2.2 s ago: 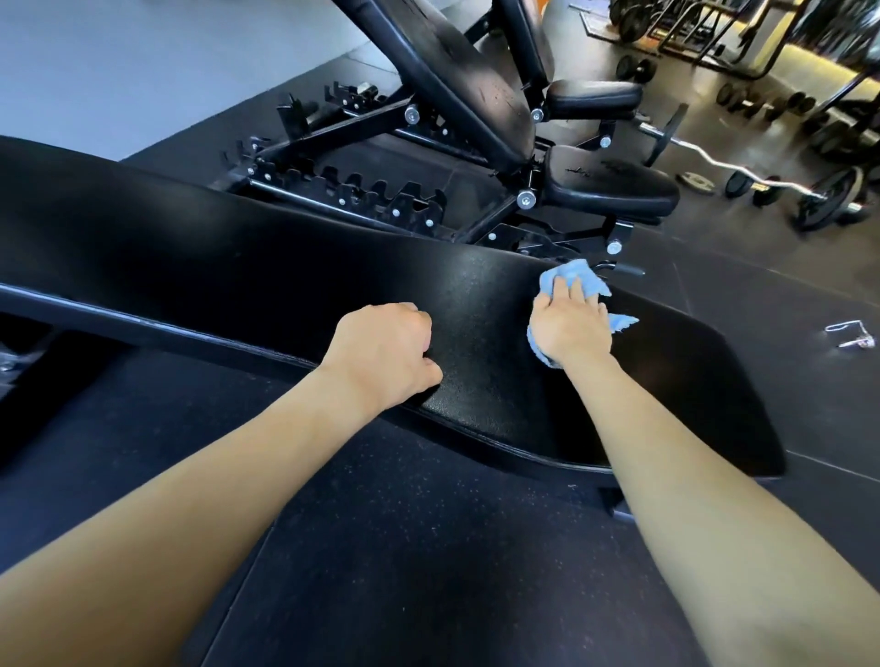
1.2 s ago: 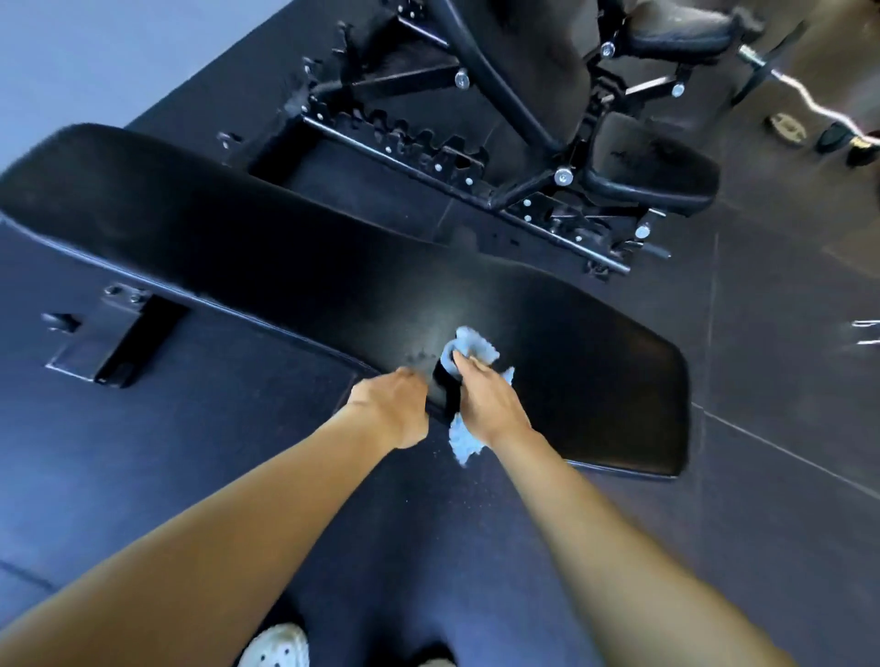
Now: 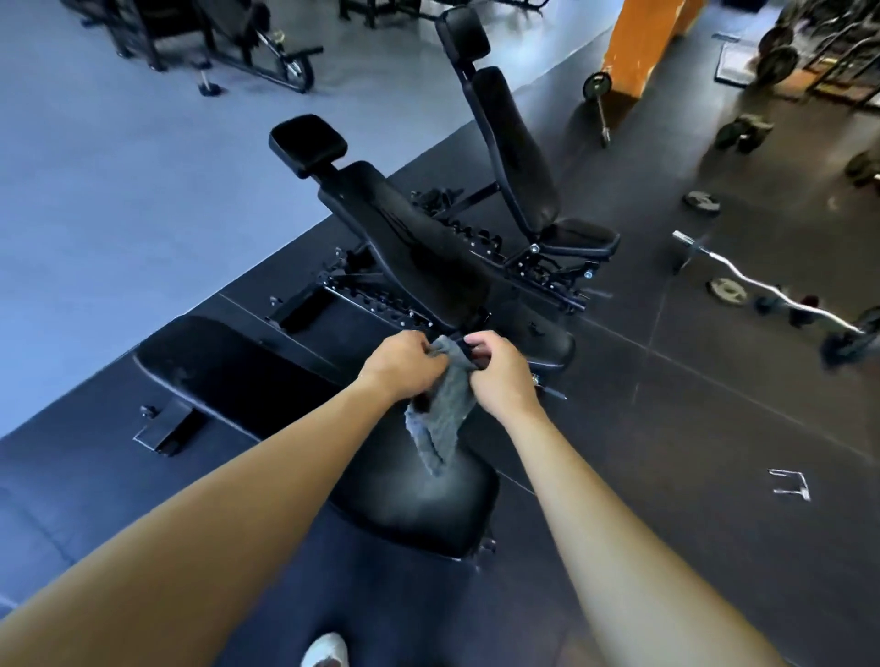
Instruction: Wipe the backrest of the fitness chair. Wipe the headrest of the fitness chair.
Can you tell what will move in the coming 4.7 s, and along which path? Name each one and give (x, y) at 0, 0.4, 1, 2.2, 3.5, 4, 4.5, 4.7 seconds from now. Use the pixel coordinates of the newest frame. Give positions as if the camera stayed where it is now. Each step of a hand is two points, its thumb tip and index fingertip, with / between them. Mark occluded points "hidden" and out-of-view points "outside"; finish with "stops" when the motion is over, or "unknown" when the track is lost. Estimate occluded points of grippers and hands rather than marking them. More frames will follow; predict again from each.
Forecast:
light blue cleaning cloth: (441, 403) (488, 321) (540, 231) (546, 151) (370, 160) (345, 110) (307, 128) (307, 127)
left hand: (441, 355)/(428, 365) (457, 293)/(464, 299) (523, 205)/(519, 206) (514, 117)/(516, 111) (345, 117)/(340, 113) (331, 96)/(333, 100) (291, 96)/(291, 100) (288, 99)/(297, 102)
right hand: (482, 376)/(465, 342) (522, 311)/(506, 281) (578, 192)/(558, 172) (556, 132)/(556, 134) (354, 132)/(344, 124) (343, 97)/(327, 93) (303, 99)/(307, 107) (290, 100)/(291, 112)

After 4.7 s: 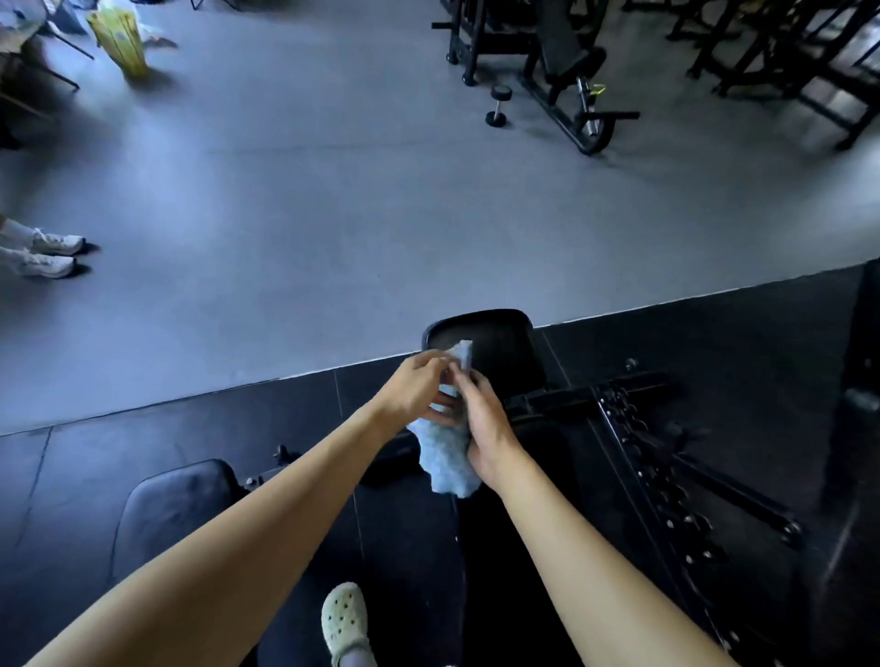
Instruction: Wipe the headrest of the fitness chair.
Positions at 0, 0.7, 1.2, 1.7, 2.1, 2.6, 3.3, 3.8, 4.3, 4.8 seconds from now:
light blue cleaning cloth: (445, 437) (456, 357) (458, 352) (462, 354) (459, 359) (460, 376) (440, 373) (456, 354) (469, 352) (468, 350)
left hand: (443, 372)/(460, 375) (407, 368)/(416, 371) (407, 362)/(417, 367) (412, 356)/(418, 359) (411, 364)/(416, 366) (388, 395)/(393, 394) (390, 384)/(397, 384) (402, 359)/(409, 360) (436, 332)/(437, 326) (433, 333)/(433, 329)
right hand: (449, 372)/(445, 377) (430, 359)/(442, 339) (441, 315)/(451, 326) (447, 308)/(456, 326) (442, 313)/(452, 326) (424, 384)/(441, 378) (424, 364)/(436, 359) (453, 315)/(461, 322) (456, 311)/(461, 324) (461, 307)/(468, 323)

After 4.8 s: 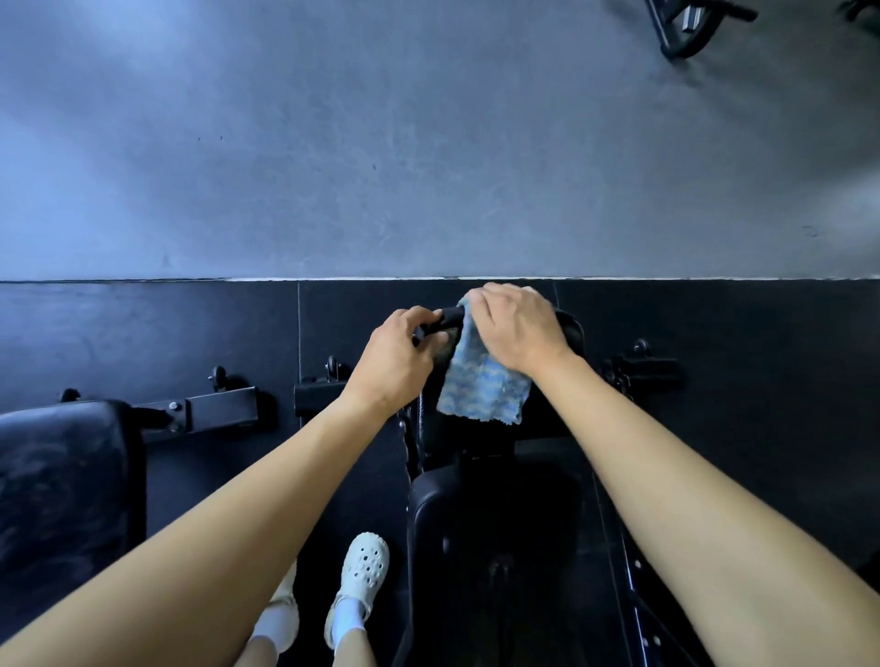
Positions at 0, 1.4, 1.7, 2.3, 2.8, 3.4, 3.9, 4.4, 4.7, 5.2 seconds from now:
light blue cleaning cloth: (484, 366) (465, 363) (512, 350) (517, 357) (534, 394) (531, 392) (532, 393) (528, 394) (541, 376) (549, 357)
left hand: (437, 332)/(438, 321) (412, 343)/(421, 342) (465, 312)/(467, 303) (483, 315)/(480, 328) (533, 325)/(527, 311) (522, 323)/(526, 303) (520, 323)/(529, 302) (516, 327)/(525, 302) (501, 328)/(513, 302) (459, 335)/(472, 302)
right hand: (490, 296)/(494, 321) (466, 313)/(470, 317) (549, 303)/(535, 315) (524, 295)/(520, 317) (600, 363)/(576, 368) (591, 363)/(573, 366) (596, 360)/(573, 360) (576, 369)/(586, 365) (566, 332)/(588, 327) (523, 343)/(540, 311)

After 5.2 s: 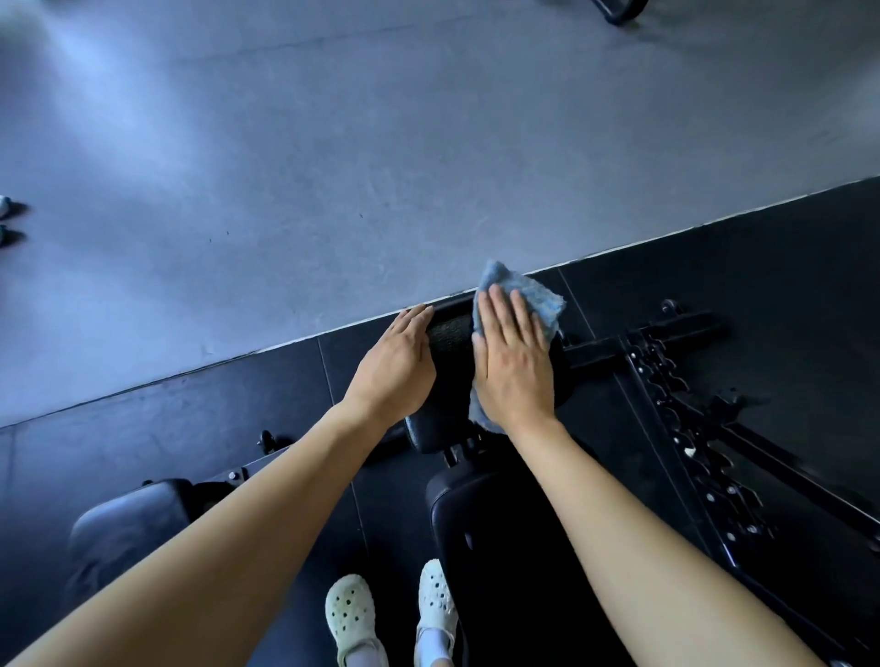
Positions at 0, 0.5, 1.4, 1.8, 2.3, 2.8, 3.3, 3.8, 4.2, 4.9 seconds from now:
light blue cleaning cloth: (513, 334) (502, 341) (473, 353) (429, 369) (412, 377) (419, 392) (490, 391) (518, 374) (510, 391) (537, 374)
left hand: (414, 336)/(424, 304) (397, 354)/(399, 316) (386, 376)/(395, 346) (386, 418)/(404, 421) (378, 445)/(385, 453) (395, 409)/(404, 430) (432, 394)/(410, 410) (441, 408)/(404, 414) (445, 403)/(387, 411) (443, 398)/(407, 411)
right hand: (483, 328)/(494, 295) (472, 344)/(483, 300) (440, 351)/(451, 309) (405, 408)/(389, 360) (395, 418)/(393, 398) (417, 434)/(392, 393) (463, 436)/(465, 388) (489, 387)/(503, 343) (532, 363)/(561, 342) (566, 335)/(551, 352)

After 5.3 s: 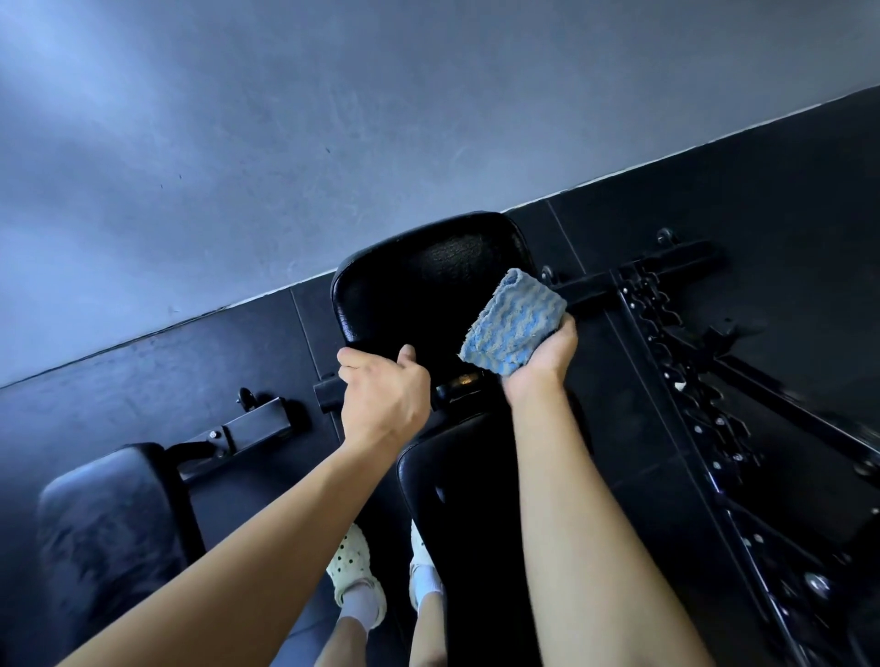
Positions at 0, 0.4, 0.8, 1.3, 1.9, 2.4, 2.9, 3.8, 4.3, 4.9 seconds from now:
light blue cleaning cloth: (513, 322) (523, 317) (516, 335) (520, 351) (477, 388) (465, 404) (391, 429) (336, 391) (312, 388) (338, 396)
left hand: (400, 346)/(363, 362) (401, 346)/(362, 361) (402, 346)/(364, 363) (403, 346)/(365, 364) (403, 348)/(366, 364) (408, 351)/(371, 365) (338, 384)/(360, 378) (287, 405)/(313, 413) (259, 399)/(283, 413) (285, 415)/(289, 439)
right hand: (556, 311)/(520, 297) (568, 296)/(536, 283) (537, 359)/(527, 329) (543, 336)/(534, 316) (516, 370)/(502, 364) (504, 372)/(487, 368) (397, 410)/(389, 402) (335, 409)/(333, 384) (330, 414)/(333, 385) (342, 418)/(344, 389)

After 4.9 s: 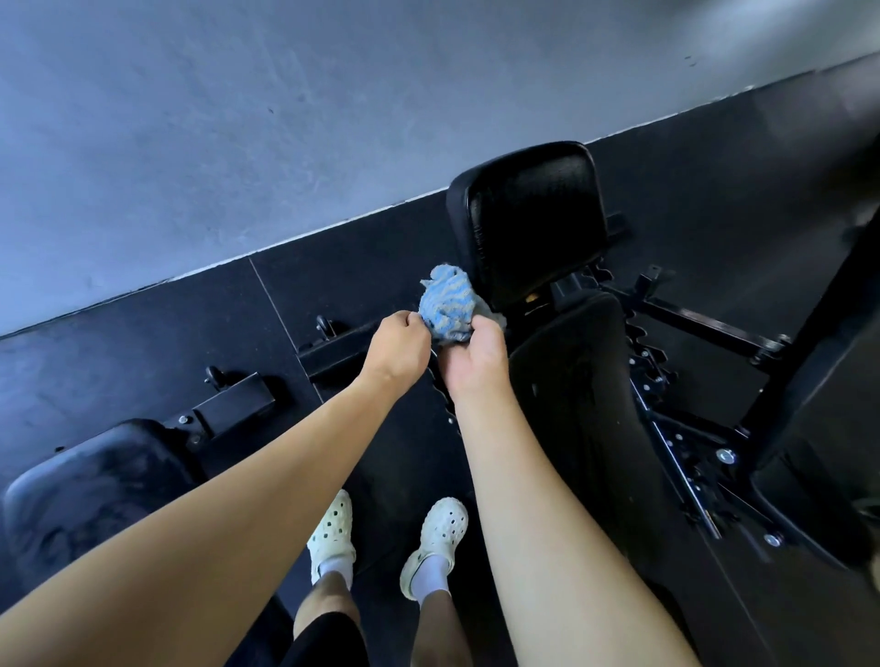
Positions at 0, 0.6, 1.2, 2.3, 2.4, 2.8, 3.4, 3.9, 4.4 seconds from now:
light blue cleaning cloth: (451, 305) (609, 307) (542, 352) (507, 369) (502, 377) (494, 376) (503, 378) (505, 394) (528, 402)
left hand: (413, 322)/(424, 341) (505, 353)/(507, 372) (480, 334)/(497, 344) (449, 344)/(486, 370) (449, 346)/(484, 371) (458, 358)/(492, 373) (464, 355)/(485, 362) (466, 350)/(484, 355) (474, 343)/(479, 339)
right hand: (460, 324)/(453, 300) (593, 370)/(578, 352) (547, 313)/(540, 322) (510, 328)/(507, 340) (497, 350)/(501, 345) (492, 370)/(496, 340) (486, 387)/(500, 343) (508, 367)/(517, 331) (559, 410)/(565, 368)

